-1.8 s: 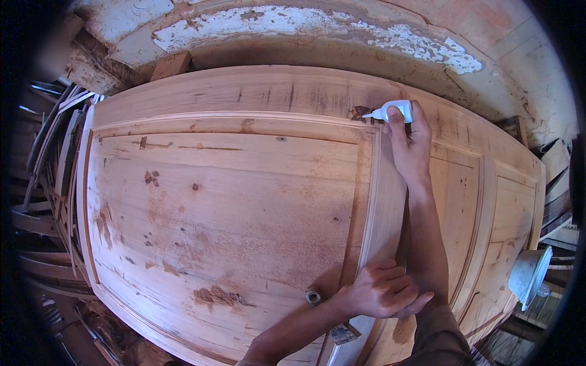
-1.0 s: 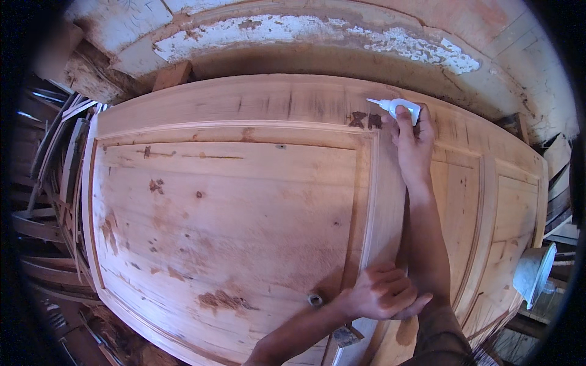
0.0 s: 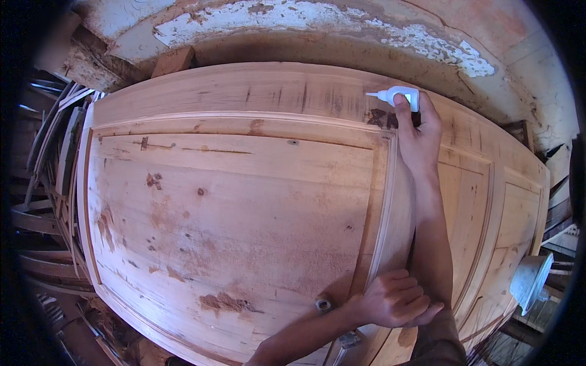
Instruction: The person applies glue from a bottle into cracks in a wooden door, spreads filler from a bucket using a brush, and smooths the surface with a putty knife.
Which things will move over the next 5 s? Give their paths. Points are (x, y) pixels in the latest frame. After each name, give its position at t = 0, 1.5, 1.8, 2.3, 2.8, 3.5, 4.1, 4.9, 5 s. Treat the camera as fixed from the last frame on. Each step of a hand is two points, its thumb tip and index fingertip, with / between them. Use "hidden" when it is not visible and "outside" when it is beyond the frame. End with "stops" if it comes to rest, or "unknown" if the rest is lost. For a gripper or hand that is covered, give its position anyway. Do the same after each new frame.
small white glue bottle: (399, 97) (406, 109) (439, 171) outside outside outside outside outside outside
metal putty knife: (344, 333) (344, 333) (344, 333) (344, 333) (333, 308) hidden (501, 344) (511, 296) (513, 296)
pale plastic bucket of filler: (531, 282) (531, 282) (531, 282) (531, 282) (531, 282) (531, 282) (531, 282) (530, 272) (534, 270)
left hand: (434, 303)/(412, 307) (432, 304)/(410, 308) (414, 277)/(396, 282) (293, 364)/(298, 356) outside outside outside outside outside
right hand: (398, 97)/(399, 95) (404, 108)/(403, 106) (447, 179)/(433, 172) (311, 354)/(313, 344) (331, 285)/(349, 269) outside (502, 326)/(500, 322) (522, 278)/(515, 278) (523, 279)/(517, 279)

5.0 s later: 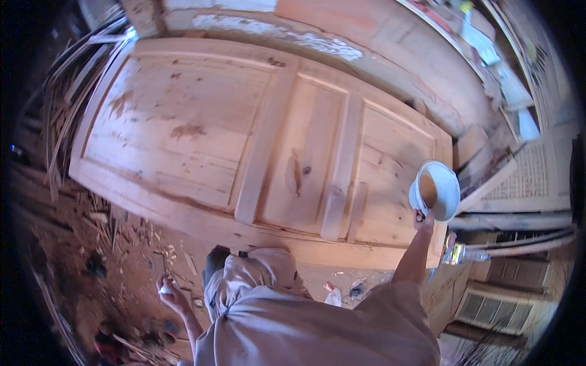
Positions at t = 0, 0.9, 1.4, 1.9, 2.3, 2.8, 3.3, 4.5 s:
small white glue bottle: (166, 290) (143, 299) (101, 283) (84, 249) (75, 231) (62, 205) (67, 194) (62, 196)
metal putty knife: (419, 216) (172, 170) (168, 124) (153, 122) (112, 141) (117, 106) (102, 89) (125, 100)
pale plastic bucket of filler: (435, 191) (152, 143) (160, 93) (152, 83) stops
left hand: (165, 279)/(167, 277) (139, 290)/(142, 288) (97, 275)/(100, 274) (82, 240)/(87, 241) (74, 223)/(79, 224) (62, 197)/(67, 198) (68, 187)/(72, 188) (63, 188)/(68, 190)
right hand: (430, 208)/(423, 207) (182, 146)/(184, 151) (185, 107)/(182, 111) (174, 104)/(174, 109) (133, 163)/(137, 145) (129, 123)/(134, 110) (116, 111)/(121, 97) (143, 115)/(144, 105)

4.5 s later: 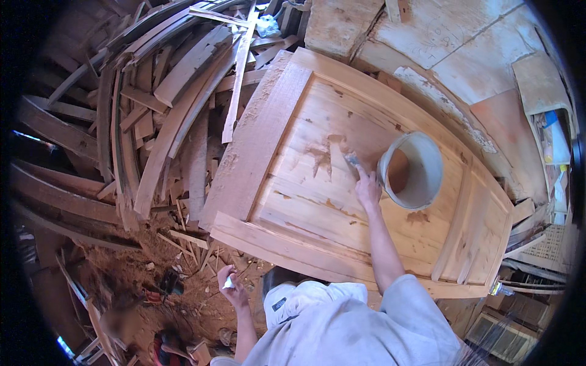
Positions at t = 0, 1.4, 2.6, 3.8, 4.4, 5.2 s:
small white glue bottle: (229, 282) (234, 275) (231, 271) (230, 274) (233, 270) (236, 274)
metal putty knife: (354, 164) (397, 188) (371, 159) (331, 151) (388, 158) (300, 171)
left hand: (233, 273)/(232, 268) (239, 266)/(238, 259) (234, 262)/(234, 256) (233, 266)/(232, 259) (236, 260)/(236, 254) (240, 266)/(240, 258)
right hand: (361, 181)/(359, 166) (394, 208)/(396, 194) (365, 172)/(372, 157) (321, 168)/(326, 154) (381, 170)/(389, 155) (287, 190)/(298, 175)

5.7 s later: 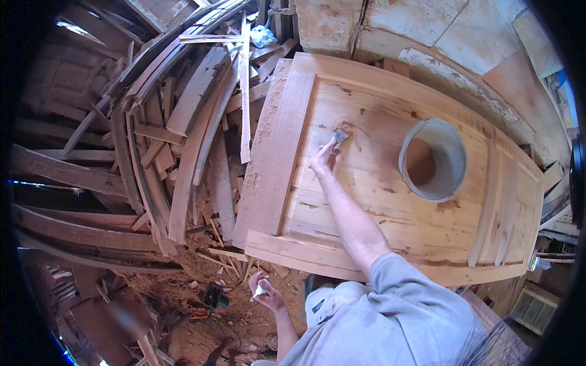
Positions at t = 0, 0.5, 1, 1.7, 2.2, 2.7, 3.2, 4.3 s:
small white glue bottle: (262, 289) (270, 284) (273, 286) (338, 166) (346, 156) (324, 223) (312, 231) (308, 219)
metal putty knife: (337, 140) (403, 144) (345, 148) (369, 123) (347, 112) (338, 121) (288, 92) (354, 127)
left hand: (260, 281)/(263, 275) (271, 276)/(271, 269) (276, 277)/(275, 269) (348, 161)/(343, 149) (355, 152)/(351, 148) (336, 214)/(334, 207) (323, 221)/(320, 214) (318, 208)/(317, 201)
right hand: (320, 149)/(336, 145) (391, 147)/(404, 137) (338, 161)/(349, 147) (385, 121)/(379, 113) (357, 118)/(359, 112) (345, 124)/(344, 120) (289, 106)/(288, 90) (367, 132)/(367, 131)

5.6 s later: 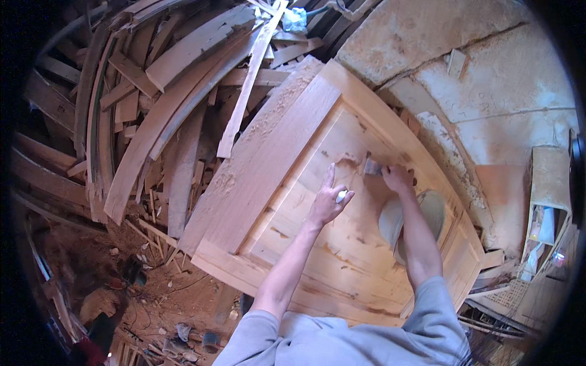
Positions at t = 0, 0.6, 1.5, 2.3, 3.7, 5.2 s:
small white glue bottle: (342, 196) (357, 179) (299, 247) (332, 175) (294, 265) (281, 322)
metal putty knife: (376, 169) (360, 163) (431, 229) (344, 223) (422, 230) (371, 256)
left hand: (353, 194)/(346, 193) (367, 176)/(362, 173) (312, 243)/(311, 240) (346, 174)/(342, 173) (307, 259)/(309, 252) (292, 314)/(293, 303)
right hand: (385, 169)/(389, 171) (361, 160)/(364, 163) (435, 230)/(433, 232) (338, 242)/(344, 222) (416, 244)/(423, 231) (370, 269)/(376, 251)

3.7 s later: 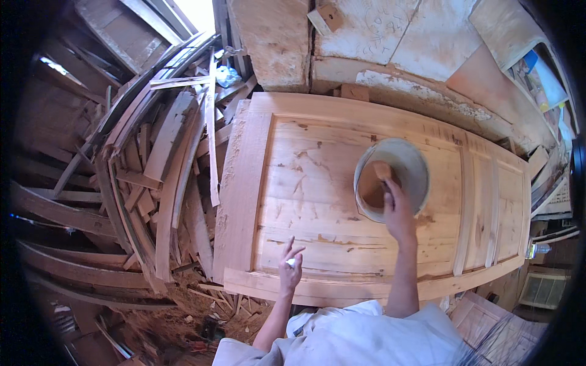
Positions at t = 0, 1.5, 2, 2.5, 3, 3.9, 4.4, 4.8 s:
small white glue bottle: (292, 263) (292, 313) (280, 319) (278, 314) (276, 314) (272, 313) (266, 319) (264, 309)
metal putty knife: (385, 179) (371, 228) (348, 203) (341, 198) (372, 201) (330, 190) (303, 145) (337, 176)
left hand: (300, 254)/(303, 248) (297, 304)/(299, 294) (279, 310)/(284, 301) (279, 304)/(283, 294) unknown
right hand: (387, 196)/(388, 180) (377, 240)/(374, 221) (352, 209)/(349, 200) (341, 200)/(338, 189) (374, 205)/(373, 191) (333, 194)/(334, 182) (306, 147)/(305, 147) (340, 176)/(332, 176)

